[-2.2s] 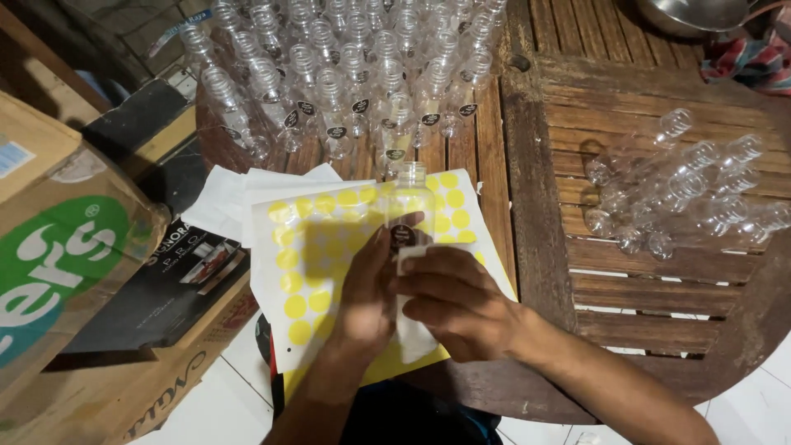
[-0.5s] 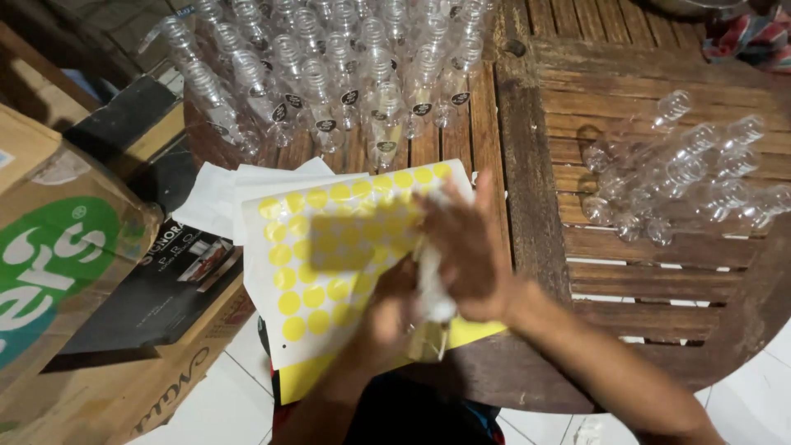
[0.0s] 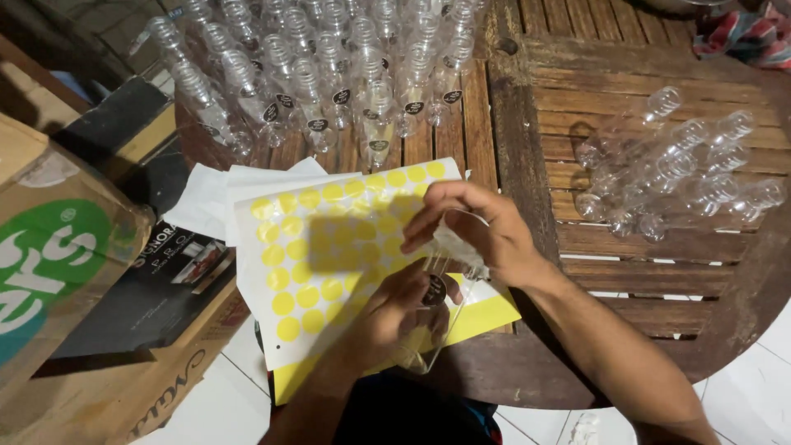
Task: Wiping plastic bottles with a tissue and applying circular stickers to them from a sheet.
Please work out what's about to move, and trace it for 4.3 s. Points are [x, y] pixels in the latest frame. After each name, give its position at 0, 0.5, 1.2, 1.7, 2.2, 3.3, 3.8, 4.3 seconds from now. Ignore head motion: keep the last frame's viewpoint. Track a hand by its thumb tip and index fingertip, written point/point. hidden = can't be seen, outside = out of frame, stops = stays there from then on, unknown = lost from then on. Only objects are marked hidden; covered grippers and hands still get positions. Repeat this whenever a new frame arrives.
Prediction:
clear plastic bottle with black sticker: [438, 303] [439, 315] [404, 253] [405, 267] [422, 300] [417, 289] [420, 295] [433, 305]
white tissue: [460, 250] [471, 259] [394, 322] [395, 322] [417, 282] [421, 285] [416, 273] [449, 247]
left hand: [425, 279]/[463, 273] [427, 290]/[465, 292] [383, 270]/[384, 248] [404, 271]/[423, 243] [406, 263]/[424, 241] [426, 282]/[432, 238] [406, 235]/[435, 231] [422, 256]/[453, 233]
right hand: [450, 216]/[426, 210] [452, 225]/[468, 221] [388, 326]/[350, 296] [383, 298]/[346, 292] [417, 285]/[396, 228] [399, 280]/[383, 280] [389, 245]/[355, 222] [460, 228]/[410, 203]

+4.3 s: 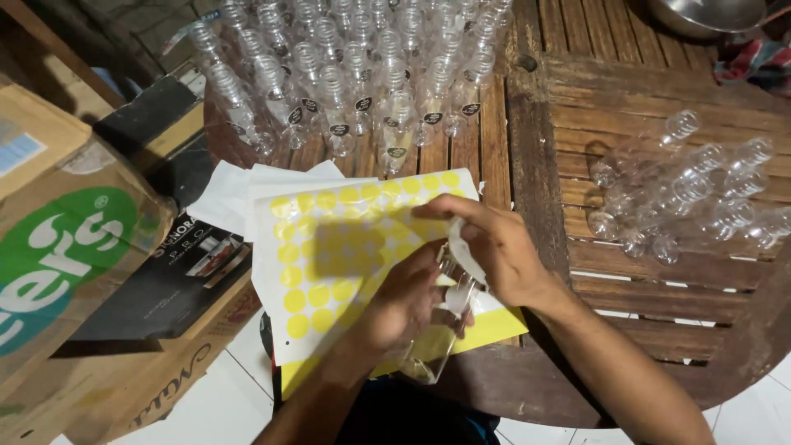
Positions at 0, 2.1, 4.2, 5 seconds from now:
clear plastic bottle with black sticker: [445, 309] [428, 281] [436, 299] [417, 254]
white tissue: [465, 253] [419, 290] [449, 258] [408, 278]
left hand: [438, 261]/[468, 241] [416, 256]/[424, 224] [425, 240]/[454, 246] [394, 231]/[432, 216]
right hand: [476, 236]/[429, 208] [412, 301]/[393, 242] [444, 232]/[417, 208] [385, 341]/[349, 319]

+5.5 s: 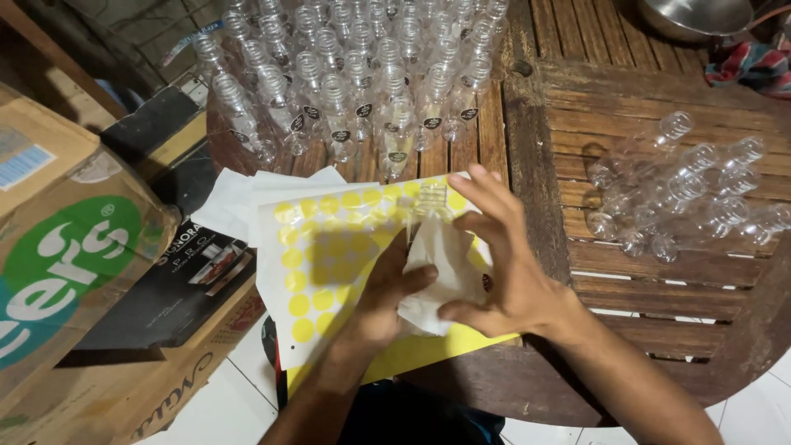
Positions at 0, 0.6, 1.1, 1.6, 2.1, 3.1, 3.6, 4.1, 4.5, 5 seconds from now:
clear plastic bottle with black sticker: [428, 253] [455, 284] [440, 261] [445, 295] [446, 307] [449, 290] [432, 275] [436, 299] [436, 292] [429, 273]
white tissue: [438, 278] [467, 298] [428, 325] [464, 276] [477, 271] [443, 312] [432, 287] [456, 287] [438, 301] [434, 254]
left hand: [438, 274]/[448, 225] [460, 288]/[467, 240] [422, 240]/[453, 229] [434, 255]/[455, 257] [451, 276]/[466, 270] [471, 262]/[437, 224] [435, 256]/[436, 231] [433, 255]/[440, 235] [427, 252]/[444, 227] [442, 268]/[446, 246]
right hand: [437, 316]/[449, 229] [473, 297]/[443, 222] [454, 306]/[428, 285] [405, 341]/[397, 333] [458, 227]/[441, 208] [442, 286]/[489, 220] [395, 307]/[384, 277] [447, 231]/[409, 211] [444, 254]/[400, 232] [423, 299]/[395, 237]

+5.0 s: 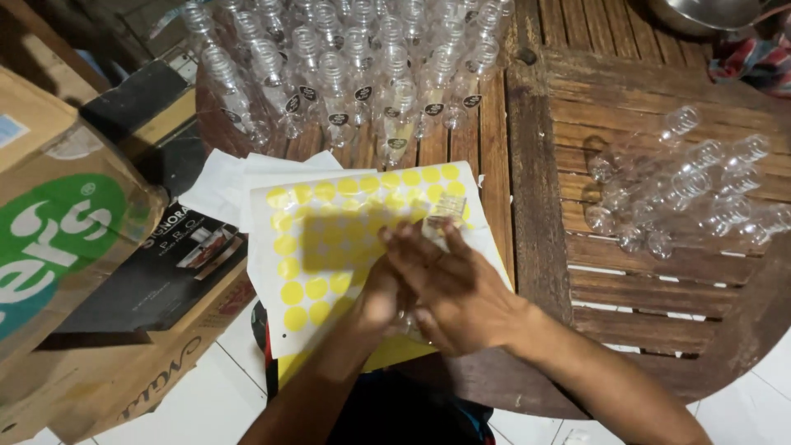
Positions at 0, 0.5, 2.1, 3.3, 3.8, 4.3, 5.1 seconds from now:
clear plastic bottle with black sticker: [428, 266] [431, 274] [425, 268] [428, 308] [423, 298] [426, 263] [426, 256]
white tissue: [435, 247] hidden [438, 269] [444, 310] [432, 311] [426, 288] [434, 202]
left hand: [440, 261]/[444, 238] [423, 219]/[440, 207] [426, 254]/[410, 241] [420, 251]/[450, 235] [410, 245]/[447, 233] [428, 236]/[444, 221] [406, 208]/[417, 193]
right hand: [422, 293]/[395, 228] [433, 282]/[407, 240] [406, 340]/[367, 312] [422, 265]/[384, 236] [412, 237]/[389, 224] [384, 309]/[385, 267] [473, 195]/[420, 172]

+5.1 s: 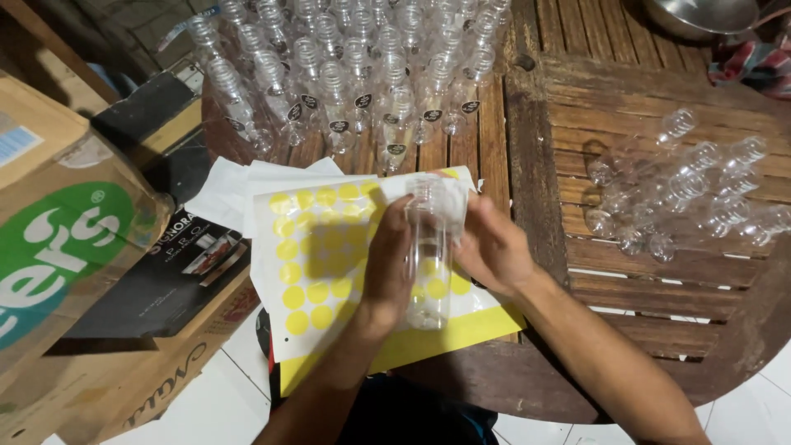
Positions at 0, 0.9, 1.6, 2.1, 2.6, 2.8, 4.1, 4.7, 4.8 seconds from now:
clear plastic bottle with black sticker: [428, 257] [418, 253] [429, 271] [427, 287] [421, 274] [431, 308] [424, 277] [432, 324] [430, 323]
white tissue: [435, 204] [427, 270] [423, 315] [433, 291] [413, 312] [461, 266] [406, 349] [490, 257] [511, 235]
left hand: [408, 210]/[419, 195] [407, 215]/[424, 210] [446, 242]/[445, 221] [428, 234]/[451, 230] [412, 250]/[424, 261] [437, 272]/[459, 253] [411, 246]/[439, 240] [429, 270]/[482, 299] [421, 269]/[477, 288]
right hand: [474, 196]/[422, 174] [432, 255]/[427, 238] [401, 293]/[399, 286] [435, 245]/[413, 217] [416, 303]/[401, 253] [458, 222]/[419, 204] [441, 239]/[439, 183] [478, 205]/[482, 220] [500, 184]/[500, 198]

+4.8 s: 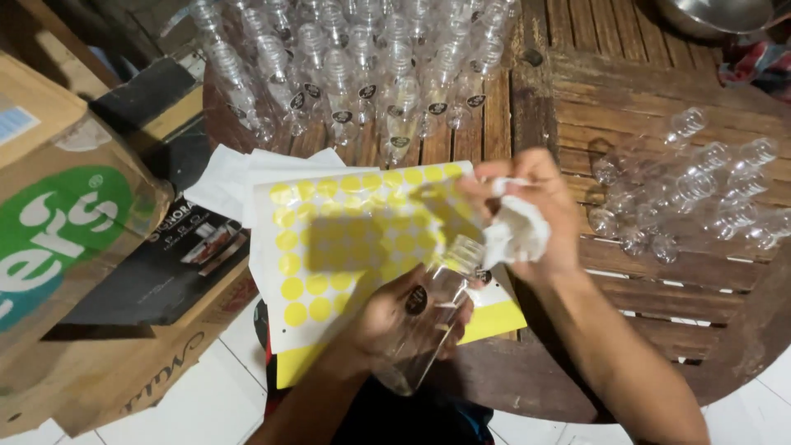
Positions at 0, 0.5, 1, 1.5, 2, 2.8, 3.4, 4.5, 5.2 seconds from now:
clear plastic bottle with black sticker: [429, 318] [424, 257] [425, 269] [427, 257] [436, 276] [427, 255] [446, 317] [418, 236] [410, 233]
white tissue: [514, 231] [415, 349] [413, 353] [426, 327] [428, 314] [423, 316] [457, 303] [445, 308] [462, 269]
left hand: [421, 263]/[477, 284] [403, 246]/[429, 234] [434, 254]/[453, 228] [421, 251]/[444, 232] [392, 293]/[405, 233] [429, 237]/[419, 206] [438, 283]/[458, 249] [391, 212]/[431, 203] [384, 214]/[423, 197]
right hand: [505, 178]/[504, 193] [437, 257]/[407, 250] [408, 323]/[368, 319] [429, 297]/[405, 285] [412, 283]/[380, 265] [415, 268]/[392, 238] [447, 255]/[422, 250] [446, 311]/[419, 272] [453, 287]/[431, 252]

